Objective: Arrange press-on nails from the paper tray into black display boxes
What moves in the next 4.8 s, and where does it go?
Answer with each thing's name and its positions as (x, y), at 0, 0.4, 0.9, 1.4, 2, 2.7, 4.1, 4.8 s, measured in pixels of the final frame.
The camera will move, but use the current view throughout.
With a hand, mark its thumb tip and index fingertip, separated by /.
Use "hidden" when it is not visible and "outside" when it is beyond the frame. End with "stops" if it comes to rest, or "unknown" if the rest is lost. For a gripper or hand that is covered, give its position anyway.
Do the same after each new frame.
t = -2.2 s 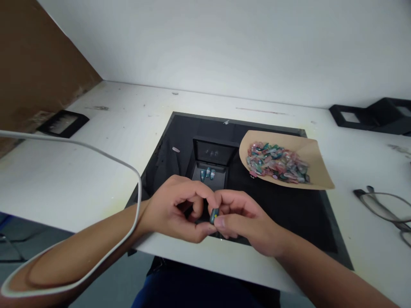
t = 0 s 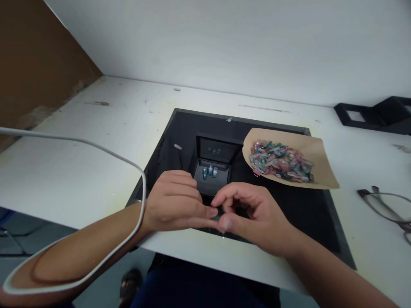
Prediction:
teal press-on nail with gold accent: (217, 215) (215, 203) hidden hidden hidden hidden hidden hidden
long teal press-on nail: hidden hidden hidden hidden hidden hidden (347, 136) (333, 140)
left hand: (222, 224)/(210, 214) (219, 212)/(206, 206) (213, 234)/(200, 197) (223, 207)/(216, 201) (212, 185)/(207, 191) (204, 172)/(204, 180) (208, 179)/(208, 187) (211, 179)/(209, 188)
right hand: (210, 223)/(211, 208) (205, 210)/(207, 212) unknown

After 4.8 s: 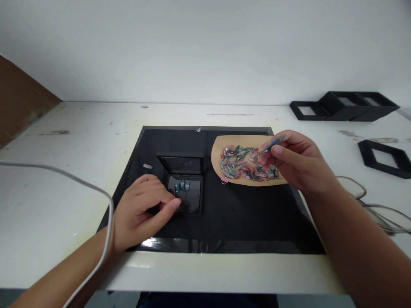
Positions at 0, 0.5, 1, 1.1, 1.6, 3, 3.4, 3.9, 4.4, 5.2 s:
long teal press-on nail: (274, 144) (259, 150) (260, 153) (257, 154) (223, 185) (196, 186) (194, 188) (193, 187) stops
left hand: (177, 199)/(176, 208) (177, 200)/(176, 208) (177, 199)/(175, 207) (176, 198)/(174, 206) (180, 198)/(173, 207) (186, 206)/(165, 218) (178, 191)/(160, 185) (182, 194)/(173, 184) (182, 194)/(177, 180) (178, 194)/(176, 183)
right hand: (270, 147)/(270, 147) (256, 154)/(259, 144) (260, 155)/(263, 140) (261, 156)/(263, 144) (230, 181)/(221, 181) (196, 192)/(193, 186) (195, 203)/(191, 200) (197, 201)/(191, 200) (193, 205)/(190, 196) (227, 195)/(226, 204)

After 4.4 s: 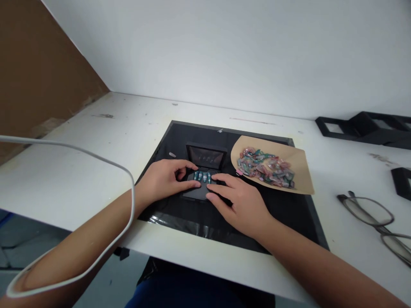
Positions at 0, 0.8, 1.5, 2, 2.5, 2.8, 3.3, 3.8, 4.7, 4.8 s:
small teal press-on nail: hidden hidden hidden hidden (266, 159) (272, 162) (286, 177) (263, 194) (213, 178) (213, 178)
left hand: (200, 183)/(195, 170) (198, 181)/(197, 172) (199, 195)/(178, 198) (196, 187)/(181, 196) (197, 190)/(182, 197) (196, 187)/(182, 195) (198, 187)/(182, 196) (199, 186)/(182, 195) (196, 175)/(176, 189) (195, 175)/(175, 190)
right hand: (210, 193)/(206, 186) (246, 186)/(245, 193) (255, 169)/(250, 162) (271, 164)/(267, 166) (267, 160)/(269, 157) (273, 161)/(271, 159) (281, 175)/(286, 174) (259, 190)/(260, 189) (216, 186)/(213, 181) (215, 187)/(212, 181)

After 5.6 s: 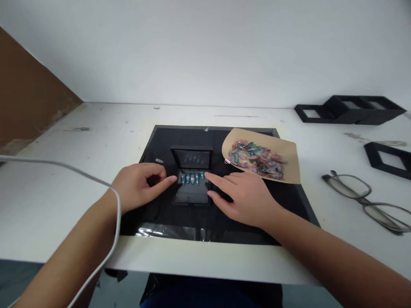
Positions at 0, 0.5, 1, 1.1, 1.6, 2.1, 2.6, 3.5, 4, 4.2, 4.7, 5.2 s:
blue-green press-on nail: hidden hidden hidden hidden (243, 157) (257, 152) (246, 180) (206, 181) (208, 181) (200, 200) hidden hidden
left hand: (177, 178)/(162, 185) (172, 170)/(173, 163) (176, 172)/(167, 179) (177, 173)/(167, 181) (179, 173)/(169, 180) (181, 177)/(171, 185) (183, 184)/(176, 191) (177, 178)/(177, 183) (179, 173)/(177, 180) (194, 206)/(190, 197) (197, 203)/(203, 192) (182, 199)/(197, 196)
right hand: (212, 190)/(206, 174) (259, 149)/(259, 149) (247, 154)/(236, 148) (248, 154)/(237, 152) (248, 154)/(247, 154) (257, 147)/(260, 153) (250, 175)/(251, 181) (207, 180)/(210, 185) (208, 181)/(212, 186) (203, 199)/(205, 204) (201, 200)/(201, 207) (207, 191)/(213, 201)

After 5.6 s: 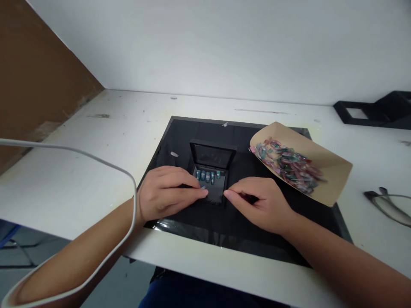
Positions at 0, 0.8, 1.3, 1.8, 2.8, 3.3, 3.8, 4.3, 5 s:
left hand: (199, 193)/(206, 194) (206, 203)/(213, 201) (202, 196)/(210, 192) (200, 193)/(212, 186) (196, 189)/(204, 187) (192, 181)/(203, 180) (193, 181)/(202, 178) (192, 180)/(201, 176) (193, 176)/(196, 171)
right hand: (226, 191)/(232, 203) (220, 196)/(222, 205) (220, 195)/(226, 206) (229, 190)/(231, 201) (290, 160)/(285, 154) (284, 163)/(274, 159) (292, 156)/(283, 153) (298, 153)/(288, 149) (301, 148)/(296, 146)

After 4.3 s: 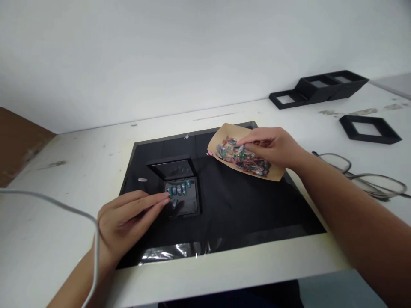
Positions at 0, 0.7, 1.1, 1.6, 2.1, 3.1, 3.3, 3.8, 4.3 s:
pale gray-blue press-on nail: hidden (245, 141) (240, 143) (237, 143) (244, 136) (224, 181) (201, 194) (183, 211) (181, 211)
left hand: (161, 202)/(167, 195) (160, 198)/(162, 192) (160, 197)/(161, 191) (161, 199)/(162, 194) (158, 201)/(160, 193) (161, 197)/(162, 192) (166, 202)/(168, 198) (178, 216)/(181, 206) (173, 212)/(179, 202)
right hand: (244, 147)/(237, 146) (248, 142)/(245, 141) (247, 142)/(240, 140) (244, 143)/(238, 141) (251, 135)/(244, 133) (234, 176)/(217, 176) (210, 191)/(202, 198) (193, 215)/(188, 216) (191, 217)/(184, 217)

